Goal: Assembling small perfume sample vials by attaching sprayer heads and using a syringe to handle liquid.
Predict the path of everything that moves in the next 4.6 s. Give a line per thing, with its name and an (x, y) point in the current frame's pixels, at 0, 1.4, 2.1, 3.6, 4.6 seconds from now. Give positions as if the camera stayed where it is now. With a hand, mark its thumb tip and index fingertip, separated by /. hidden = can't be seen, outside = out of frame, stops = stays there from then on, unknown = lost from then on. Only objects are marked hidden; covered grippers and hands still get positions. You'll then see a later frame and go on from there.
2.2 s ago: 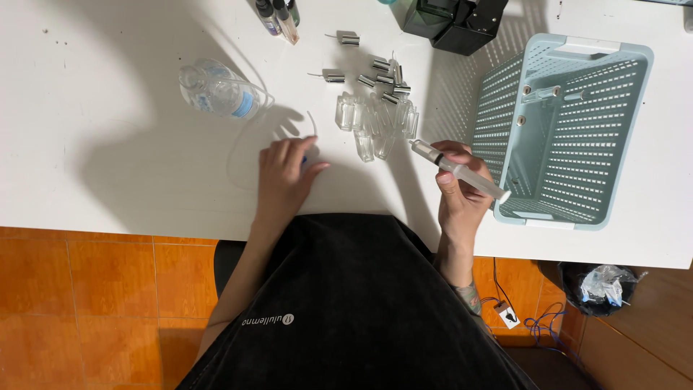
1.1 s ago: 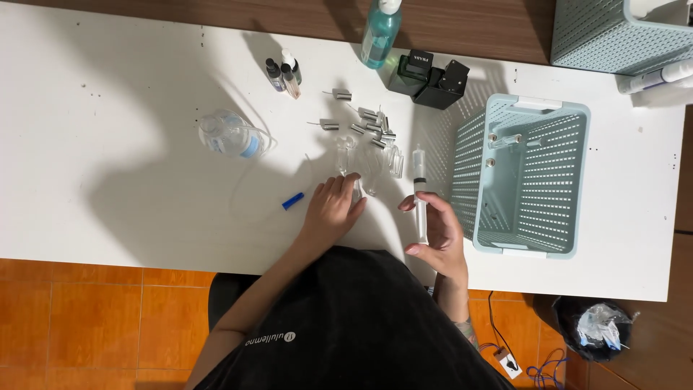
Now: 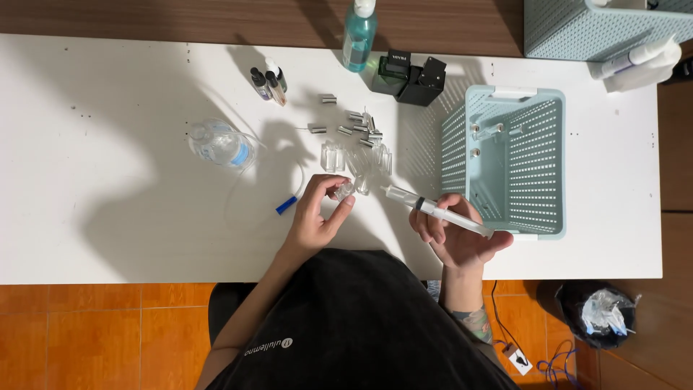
clear plastic syringe: (435, 211) (417, 204) stops
right hand: (518, 244)/(442, 203) (493, 224)/(418, 197) (490, 216)/(422, 195) (490, 204)/(423, 190) (487, 205)/(420, 189)

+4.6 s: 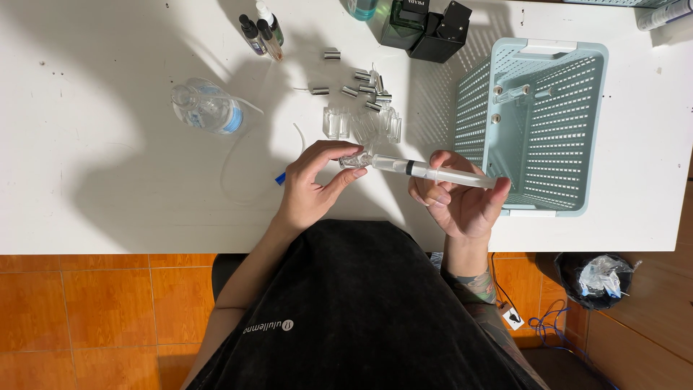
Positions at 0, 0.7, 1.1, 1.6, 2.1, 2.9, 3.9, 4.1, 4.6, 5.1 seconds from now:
clear plastic syringe: (432, 173) (429, 173) (429, 172) (427, 170) (425, 169) (421, 168) (419, 168) stops
right hand: (511, 181)/(434, 161) (506, 177)/(434, 160) (501, 176)/(433, 160) (496, 175)/(433, 159) (490, 173)/(434, 160) (483, 170)/(433, 160) (475, 171)/(432, 161) (474, 171)/(432, 160) stops

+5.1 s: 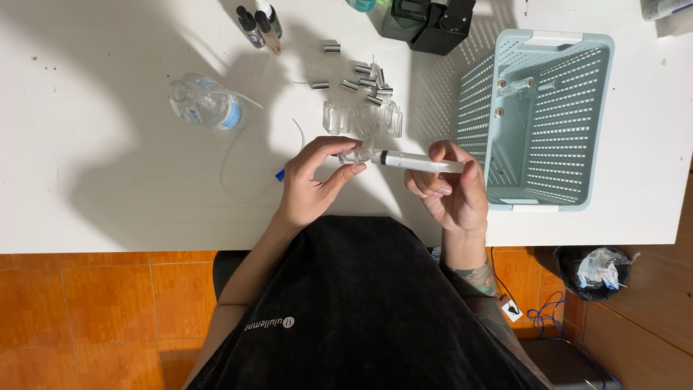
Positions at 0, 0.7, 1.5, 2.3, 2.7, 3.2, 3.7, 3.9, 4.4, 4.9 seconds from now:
clear plastic syringe: (418, 163) (149, 91) hidden (422, 114) stops
small clear glass vial: (355, 156) (273, 173) (263, 166) (287, 158) (297, 160) (306, 158) (310, 155) (312, 154) (318, 154) (333, 147)
left hand: (362, 163)/(356, 143) (282, 180)/(274, 163) (276, 175)/(263, 157) (298, 167)/(285, 151) (306, 168)/(296, 151) (316, 168)/(305, 149) (318, 166)/(311, 149) (319, 166)/(312, 148) (323, 165)/(317, 148) (338, 161)/(332, 140)
right hand: (474, 165)/(433, 154) (159, 52)/(147, 73) (129, 71)/(119, 73) (412, 143)/(406, 128) (420, 147)/(413, 134) (395, 93)/(401, 82) (395, 98)/(393, 87) (397, 98)/(397, 88) (397, 97)/(397, 86) (398, 106)/(403, 87)

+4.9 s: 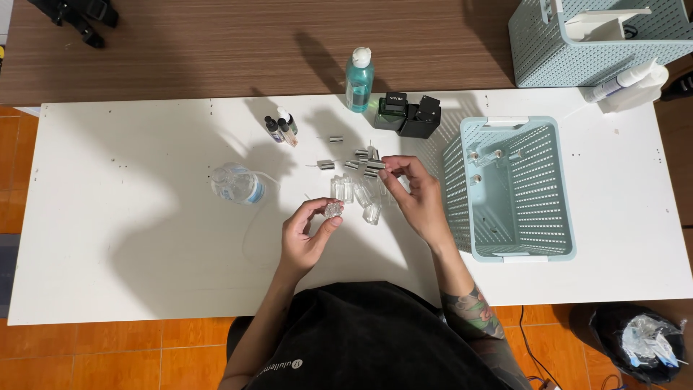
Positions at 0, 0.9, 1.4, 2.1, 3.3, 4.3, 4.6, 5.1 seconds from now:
small clear glass vial: (334, 209) (348, 208) (349, 208) (347, 210) (347, 213) (348, 217) stops
silver sprayer head: (377, 165) (369, 187) (365, 191) (352, 208) (350, 213) (357, 216) (355, 211) (356, 219)
left hand: (338, 220)/(333, 203) (353, 217)/(349, 199) (355, 216)/(350, 198) (353, 218)/(350, 202) (355, 219)/(351, 204) (358, 224)/(353, 209) (354, 221)/(350, 205) (358, 226)/(353, 211)
right hand: (383, 175)/(386, 161) (381, 187)/(376, 170) (381, 191)/(376, 179) (356, 208)/(352, 200) (353, 214)/(345, 204) (352, 219)/(352, 208) (347, 215)/(353, 203) (355, 220)/(351, 207)

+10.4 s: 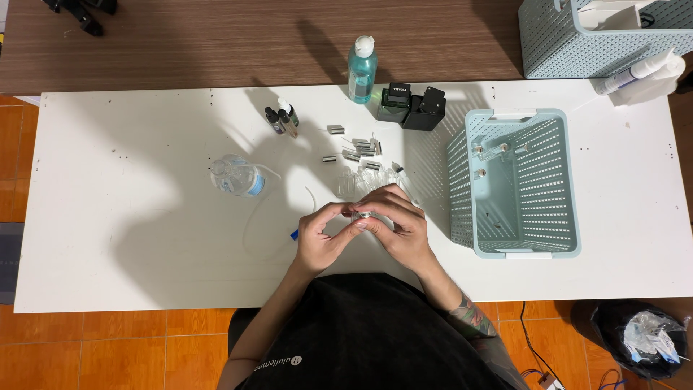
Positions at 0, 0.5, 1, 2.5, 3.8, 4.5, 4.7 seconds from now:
small clear glass vial: (355, 216) (356, 216) (358, 215) (533, 180) (512, 178) (492, 172) (491, 173)
silver sprayer head: (365, 214) (365, 214) (365, 214) (546, 179) hidden hidden hidden
left hand: (362, 223)/(356, 209) (363, 224)/(356, 210) (363, 224)/(355, 210) (339, 224)/(332, 207) (330, 220)/(330, 211) stops
right hand: (355, 219)/(355, 209) (355, 219)/(354, 206) (355, 221)/(355, 205) (538, 188)/(546, 172) (520, 183)/(516, 172) (498, 178)/(499, 171) (497, 178)/(498, 170)

